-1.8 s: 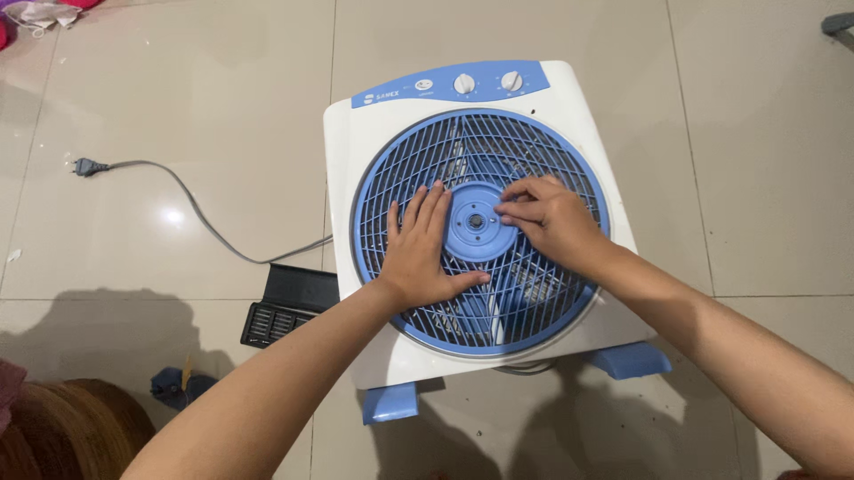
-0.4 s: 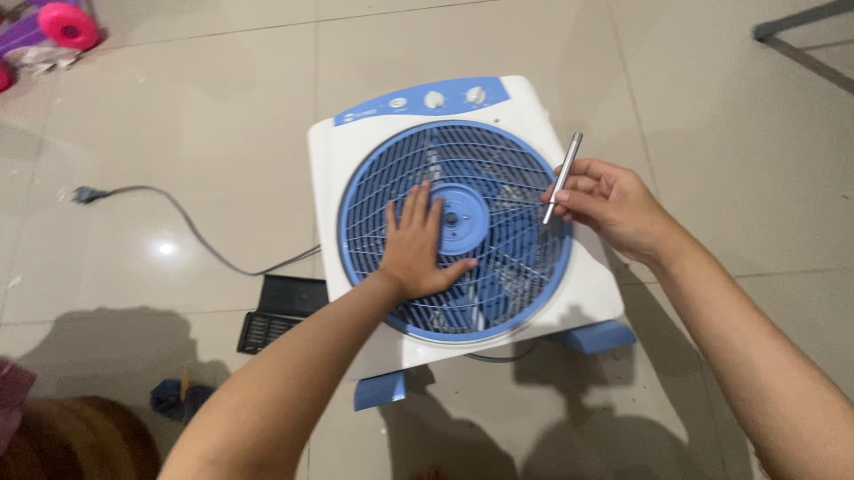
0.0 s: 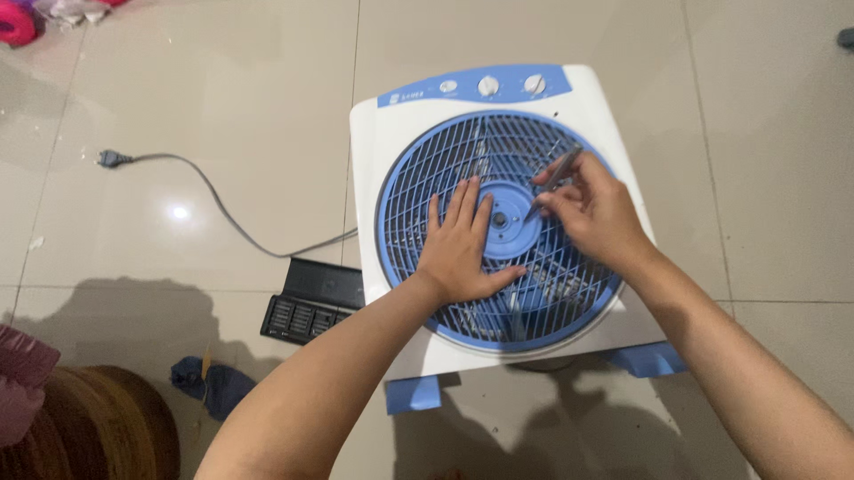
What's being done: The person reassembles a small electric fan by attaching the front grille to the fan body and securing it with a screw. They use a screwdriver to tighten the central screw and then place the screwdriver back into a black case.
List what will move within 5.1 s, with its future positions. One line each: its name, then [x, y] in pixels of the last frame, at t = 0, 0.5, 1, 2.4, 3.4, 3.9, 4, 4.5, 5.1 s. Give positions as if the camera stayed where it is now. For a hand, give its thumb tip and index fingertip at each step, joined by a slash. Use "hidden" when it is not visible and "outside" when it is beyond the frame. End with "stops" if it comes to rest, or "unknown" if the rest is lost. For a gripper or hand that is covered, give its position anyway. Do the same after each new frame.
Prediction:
silver pen-style screwdriver: [552, 183] [543, 190] [537, 192] [525, 194] [524, 193] [523, 197] [523, 197] [524, 199] [518, 197]
right hand: [549, 193]/[553, 171] [537, 201]/[543, 176] [530, 204]/[529, 161] [522, 189]/[522, 170] [524, 181]/[522, 170] [527, 193]/[504, 170] [530, 197]/[505, 173] [522, 193]/[521, 185] [519, 200]/[505, 185]

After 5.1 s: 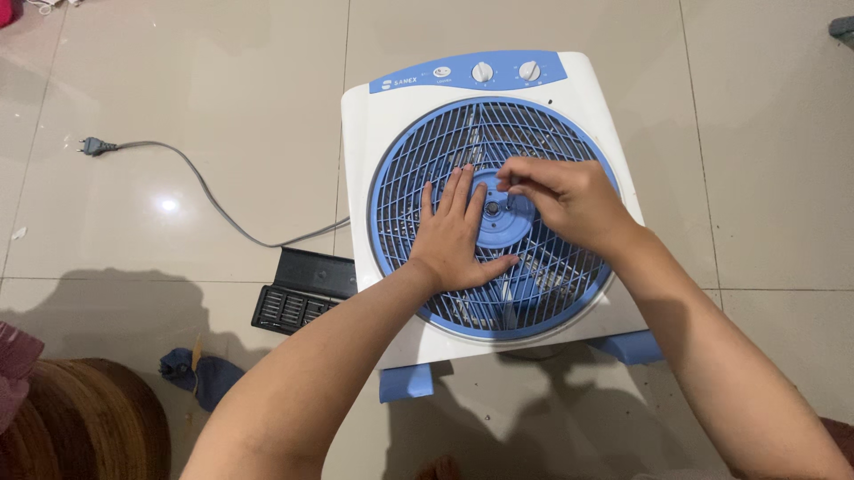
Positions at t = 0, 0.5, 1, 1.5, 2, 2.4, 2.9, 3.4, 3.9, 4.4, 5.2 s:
silver pen-style screwdriver: [514, 185] [520, 186] [507, 170] [509, 169] [623, 150] [731, 207] [713, 275] [613, 154] [513, 174] [496, 192] [499, 187]
left hand: [514, 262]/[479, 182] [512, 262]/[478, 182] [511, 261]/[479, 180] [510, 258]/[477, 179] [513, 252]/[479, 180] [495, 253]/[464, 183] [493, 251]/[465, 185] [504, 255]/[464, 185] [508, 260]/[468, 190] stops
right hand: [515, 188]/[501, 172] [518, 179]/[520, 172] [499, 174]/[507, 160] [499, 176]/[510, 155] [649, 131]/[664, 104] [710, 200]/[706, 205] [677, 259]/[669, 260] [594, 180]/[592, 172] [503, 187]/[498, 185] [500, 194]/[490, 190] [500, 190]/[486, 184]

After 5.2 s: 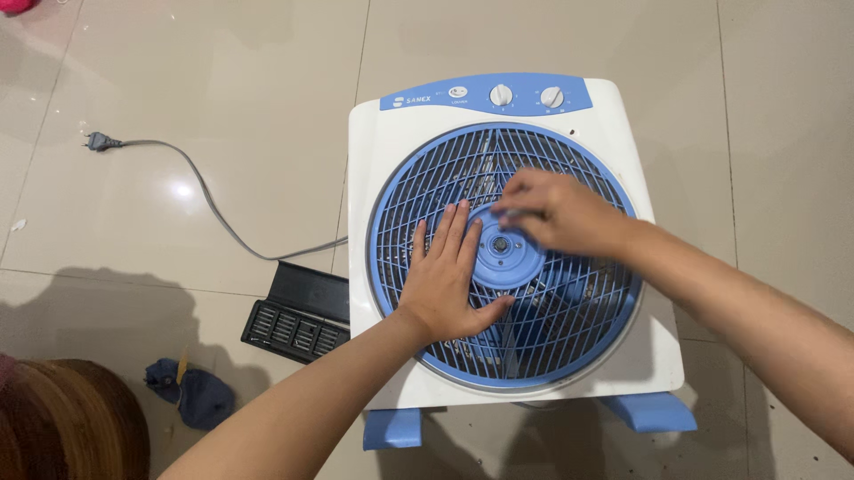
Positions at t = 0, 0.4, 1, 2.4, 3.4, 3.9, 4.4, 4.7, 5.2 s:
silver pen-style screwdriver: [508, 217] [543, 181] [527, 204] [498, 202] [490, 212] [498, 149] [499, 136] [503, 138] [529, 192]
right hand: [509, 223]/[494, 216] [537, 170]/[528, 183] [527, 212]/[518, 201] [495, 197]/[480, 179] [486, 218]/[479, 203] [510, 224]/[541, 216] [491, 129]/[526, 111] [499, 135]/[502, 129] [529, 204]/[533, 183]

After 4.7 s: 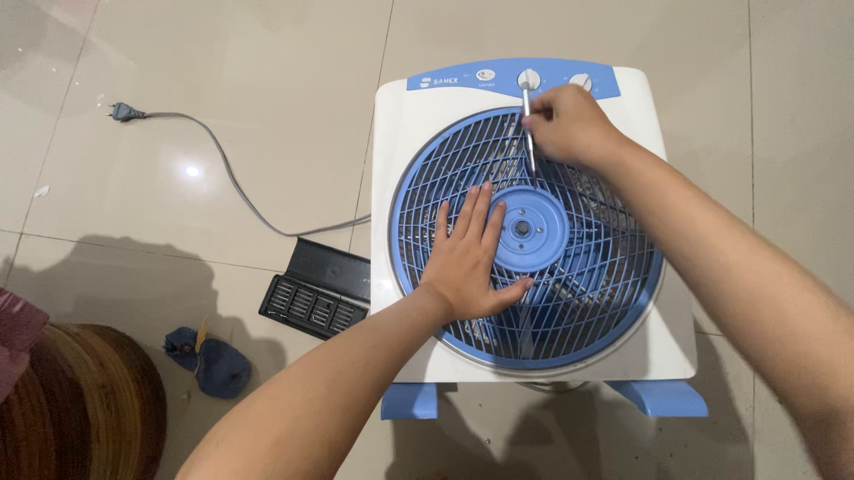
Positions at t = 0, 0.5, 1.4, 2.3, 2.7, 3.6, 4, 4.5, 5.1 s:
silver pen-style screwdriver: [528, 127] [558, 178] [544, 186] [536, 187] [539, 181] [533, 187] [534, 191] [538, 184] [541, 176]
left hand: [526, 284]/[496, 202] [526, 284]/[498, 201] [524, 285]/[496, 203] [524, 282]/[494, 200] [522, 262]/[499, 198] [531, 202]/[538, 191] [528, 204]/[537, 201] [539, 195]/[538, 191] [529, 201]/[534, 200]
right hand: [525, 123]/[527, 118] [555, 191]/[560, 170] [547, 195]/[537, 180] [531, 198]/[536, 185] [519, 186]/[539, 181] [545, 187]/[517, 160] [539, 183]/[533, 176] [545, 185]/[532, 156] [534, 172]/[540, 173]

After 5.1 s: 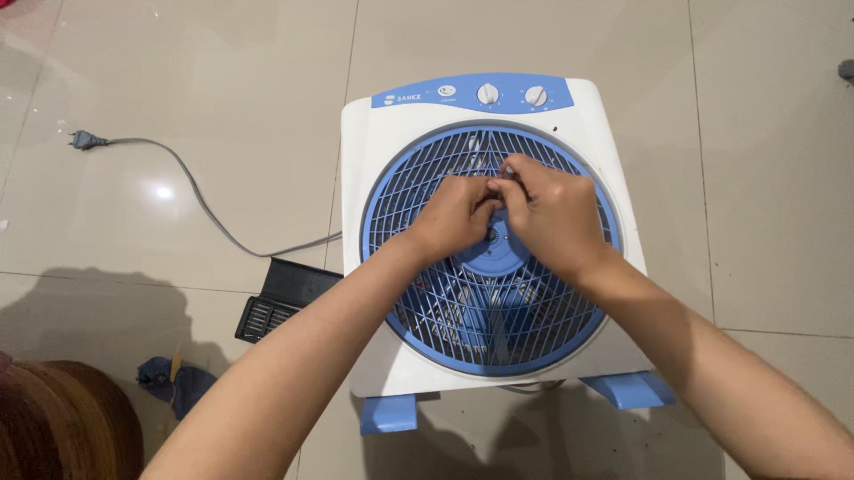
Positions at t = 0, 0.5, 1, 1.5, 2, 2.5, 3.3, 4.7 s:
silver pen-style screwdriver: [503, 180] [494, 178] [502, 188] [767, 152] [711, 310] [715, 308] [606, 218] hidden
tiny silver screw: hidden hidden hidden hidden hidden hidden [496, 234] [465, 226]
left hand: [496, 203]/[500, 202] [496, 200]/[499, 191] [496, 208]/[502, 207] [583, 204]/[572, 158] [551, 231]/[542, 202] [464, 204]/[456, 178] [472, 249]/[454, 207] [475, 251]/[458, 202]
right hand: [495, 177]/[501, 177] [491, 185]/[480, 163] [498, 190]/[495, 185] [794, 127]/[792, 112] [649, 296]/[646, 287] [660, 288]/[651, 287] [517, 244]/[505, 241] [484, 230]/[470, 223]

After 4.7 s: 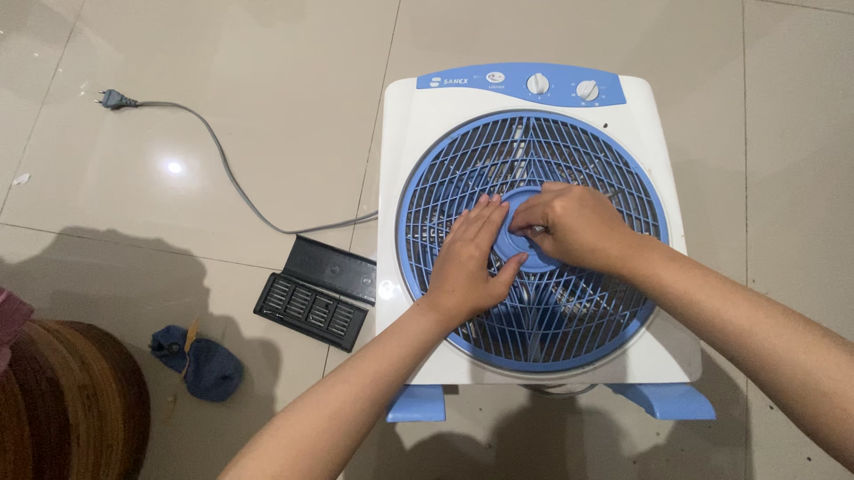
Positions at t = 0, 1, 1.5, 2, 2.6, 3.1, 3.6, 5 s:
silver pen-style screwdriver: hidden [526, 213] [579, 107] [588, 200] [557, 208] [545, 204] [540, 189] [529, 189]
left hand: [521, 257]/[507, 204] [521, 260]/[504, 206] [520, 255]/[513, 226] [523, 256]/[510, 213] [524, 257]/[511, 222] [523, 257]/[512, 221] [519, 226]/[514, 200] [529, 209]/[534, 205]
right hand: [530, 236]/[516, 228] [512, 239]/[516, 220] [566, 112]/[552, 129] [590, 202]/[588, 192] [567, 206]/[564, 195] [546, 200]/[545, 194] [519, 191]/[541, 195] [541, 185]/[533, 169]

